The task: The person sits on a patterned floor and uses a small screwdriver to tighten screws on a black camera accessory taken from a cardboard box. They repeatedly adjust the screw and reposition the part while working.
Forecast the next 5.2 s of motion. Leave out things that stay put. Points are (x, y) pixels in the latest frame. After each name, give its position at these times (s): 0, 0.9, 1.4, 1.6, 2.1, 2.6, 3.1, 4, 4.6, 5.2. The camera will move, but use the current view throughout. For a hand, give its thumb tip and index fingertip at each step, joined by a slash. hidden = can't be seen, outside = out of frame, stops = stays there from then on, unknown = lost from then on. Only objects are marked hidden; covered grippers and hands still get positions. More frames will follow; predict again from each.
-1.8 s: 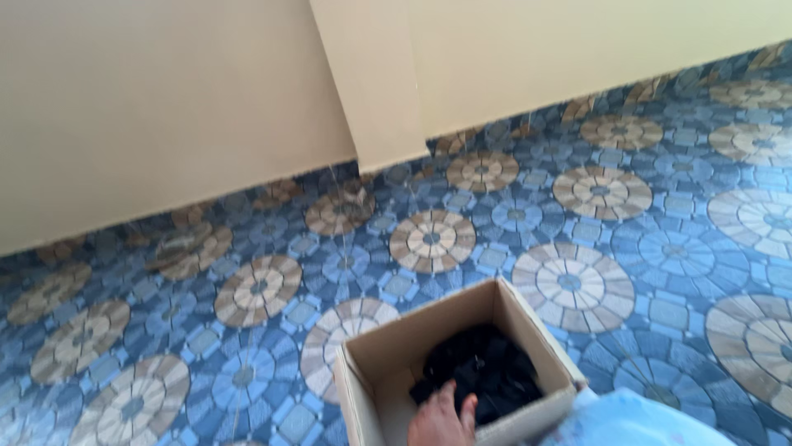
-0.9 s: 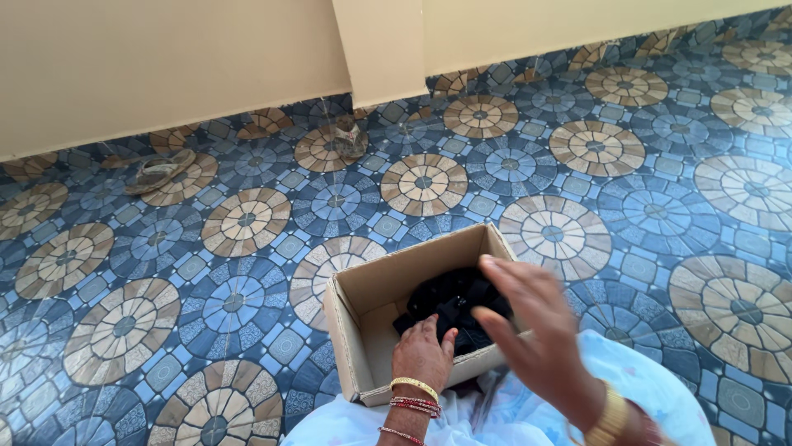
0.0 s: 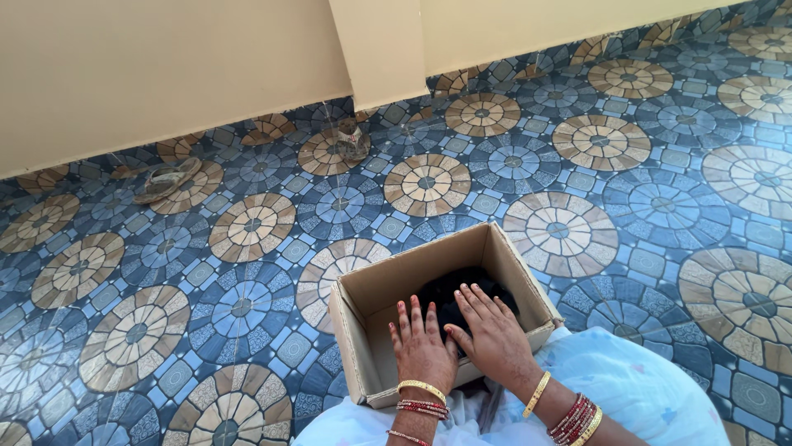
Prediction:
black camera mount with strap: (449, 315) (449, 315) (446, 317) (450, 315) (440, 310) (448, 302) (446, 308) (447, 319) (432, 342) (414, 335)
left hand: (452, 334)/(429, 304) (455, 337)/(446, 357) (456, 338)/(446, 347) (461, 329)/(427, 303) (418, 313)/(416, 286) (463, 340)/(466, 317) (427, 335)/(402, 286) (443, 319)/(427, 293) (393, 345)/(419, 305) (370, 330)/(389, 293)
right hand: (449, 328)/(460, 291) (477, 288)/(477, 258) (469, 325)/(460, 315) (469, 308)/(461, 298) (471, 329)/(476, 330) (465, 334)/(470, 265) (496, 290)/(492, 284) (503, 333)/(503, 334) (481, 340)/(451, 293) (468, 341)/(448, 310)

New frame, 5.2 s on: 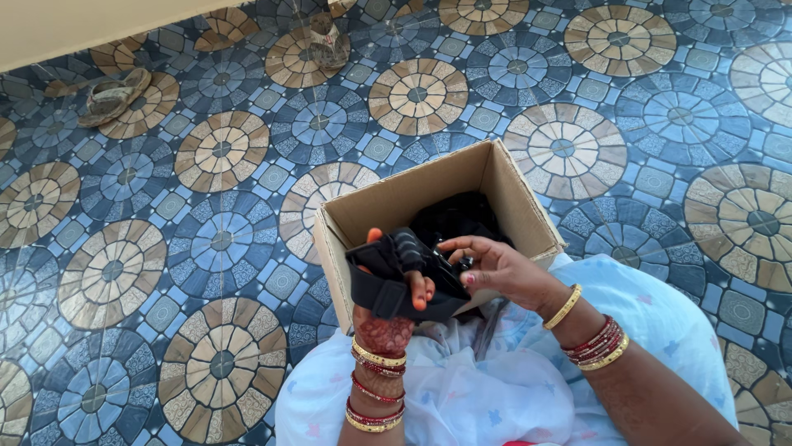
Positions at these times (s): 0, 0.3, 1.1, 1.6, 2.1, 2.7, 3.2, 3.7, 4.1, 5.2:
black camera mount with strap: (406, 275) (448, 233) (462, 236) (432, 246) (446, 268) (422, 260) (442, 278) (450, 279) (455, 279) (457, 292)
small black screwdriver-like thumbscrew: hidden (513, 188) hidden hidden hidden (440, 225) (458, 264) (473, 266) stops
left hand: (360, 269)/(379, 230) (385, 261)/(368, 234) (456, 268)/(466, 254) (417, 259)/(428, 248) (379, 260)/(420, 235) (412, 270)/(387, 259) (437, 288)/(418, 265) (458, 278)/(450, 252) (469, 282)/(462, 264) (452, 268)/(464, 264)
right hand: (463, 277)/(443, 246) (526, 209)/(525, 195) (496, 233)/(495, 219) (488, 243)/(479, 226) (477, 288)/(458, 264) (458, 301)/(442, 293) (465, 271)/(467, 254) (471, 274)/(479, 257) (485, 254)/(486, 265) (471, 266)/(492, 263)

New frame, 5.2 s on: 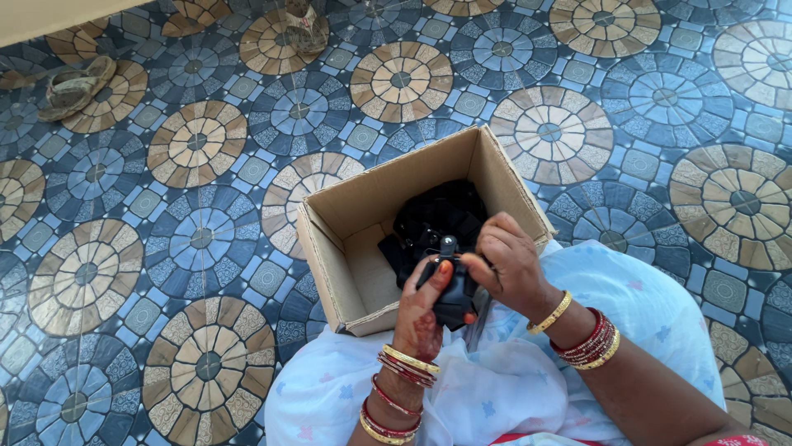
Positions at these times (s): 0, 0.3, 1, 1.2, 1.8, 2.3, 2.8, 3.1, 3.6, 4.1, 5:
black camera mount with strap: (448, 286) (435, 279) (437, 270) (439, 271) (440, 271) (443, 269) (442, 272) (445, 272) (440, 273) (435, 271) (438, 293)
small black screwdriver-like thumbscrew: (463, 256) (452, 251) (454, 247) (458, 250) (458, 250) (458, 248) (456, 251) (459, 248) (455, 248) (455, 247) (487, 233)
left hand: (442, 262)/(454, 257) (431, 260)/(436, 248) (438, 263)/(422, 228) (440, 262)/(426, 227) (440, 261)/(428, 230) (442, 259)/(430, 243) (448, 263)/(433, 248) (444, 263)/(433, 249) (429, 258)/(426, 245) (424, 257)/(425, 243) (413, 274)/(442, 263)
right hand: (461, 260)/(483, 256) (474, 253)/(471, 242) (472, 251)/(468, 246) (475, 248)/(467, 245) (474, 253)/(475, 237) (470, 245)/(464, 239) (472, 258)/(466, 250) (464, 251)/(459, 252) (467, 259)/(468, 251) (481, 245)/(468, 227) (505, 223)/(490, 221)

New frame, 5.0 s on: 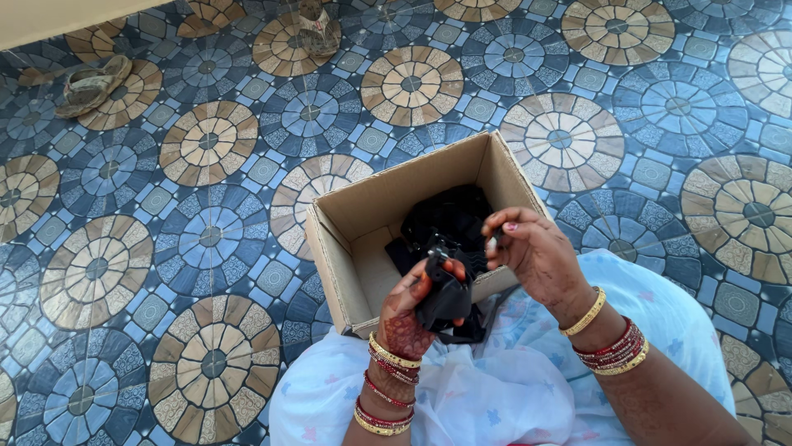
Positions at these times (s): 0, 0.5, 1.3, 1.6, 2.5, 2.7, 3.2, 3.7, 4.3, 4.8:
black camera mount with strap: (445, 295) (459, 305) (460, 308) (443, 296) (440, 300) (440, 300) (449, 282) stops
small black screwdriver-like thumbscrew: (495, 237) hidden hidden (539, 228) (463, 288) (460, 290) (469, 269) (474, 256) stops
left hand: (421, 275)/(450, 265) (441, 275)/(464, 269) (440, 269)/(465, 275) (407, 258)/(446, 271) (413, 260)/(444, 270) (414, 262)/(441, 267) (442, 267)/(439, 258) (456, 273)/(447, 261) stops
right hand: (513, 226)/(498, 224) (471, 273)/(458, 258) (467, 279)/(458, 264) (539, 207)/(546, 192) (457, 299)/(466, 288) (453, 301)/(463, 290) (457, 281)/(467, 266) (484, 261)/(487, 248) (490, 270)/(486, 252) (490, 270)/(485, 238)

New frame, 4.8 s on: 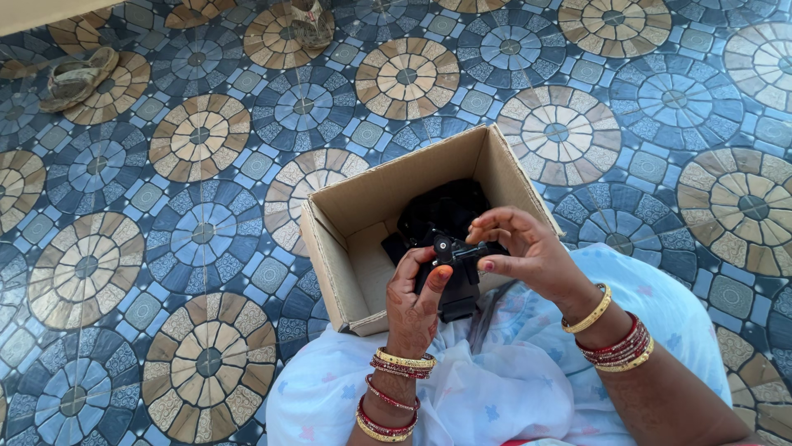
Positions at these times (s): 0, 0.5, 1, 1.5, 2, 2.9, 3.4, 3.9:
black camera mount with strap: (453, 276) (453, 277) (454, 278) (452, 276) (450, 275) (379, 264) (449, 273) (449, 273)
small black screwdriver-like thumbscrew: (471, 251) (473, 253) (475, 257) (470, 259) (471, 257) (531, 193) (477, 257) (474, 263)
left hand: (450, 268)/(444, 255) (449, 268)/(445, 256) (450, 269)/(446, 256) (449, 268)/(443, 253) (449, 269)/(447, 248) (355, 266)/(351, 240) (439, 269)/(446, 249) (444, 271)/(449, 248)
right hand: (489, 267)/(484, 235) (497, 259)/(486, 232) (488, 243)/(484, 255) (494, 266)/(489, 256) (481, 265)/(476, 253) (551, 198)/(548, 187) (490, 265)/(488, 252) (474, 273)/(481, 257)

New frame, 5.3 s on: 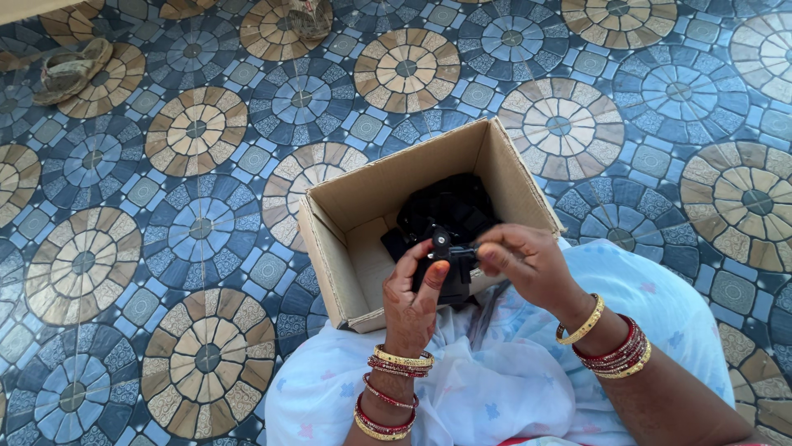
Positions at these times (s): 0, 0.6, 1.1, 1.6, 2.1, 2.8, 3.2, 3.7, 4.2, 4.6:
black camera mount with strap: (448, 266) (449, 265) (449, 263) (450, 264) (447, 267) (449, 274) (459, 280) (458, 287) (462, 288) (442, 279)
left hand: (444, 263)/(437, 243) (447, 264)/(438, 245) (444, 262)/(439, 244) (443, 262)/(437, 244) (448, 267)/(442, 238) (460, 276)/(451, 251) (469, 278)/(454, 240) (462, 274)/(449, 239) (467, 283)/(449, 246) (448, 269)/(427, 233)
right hand: (486, 251)/(483, 250) (487, 267)/(480, 243) (484, 247)/(476, 236) (482, 259)/(476, 243) (477, 266)/(475, 244) (480, 270)/(481, 253) (485, 251)/(489, 264) (477, 269)/(479, 253) (484, 256)/(482, 249) (467, 262)/(463, 247)

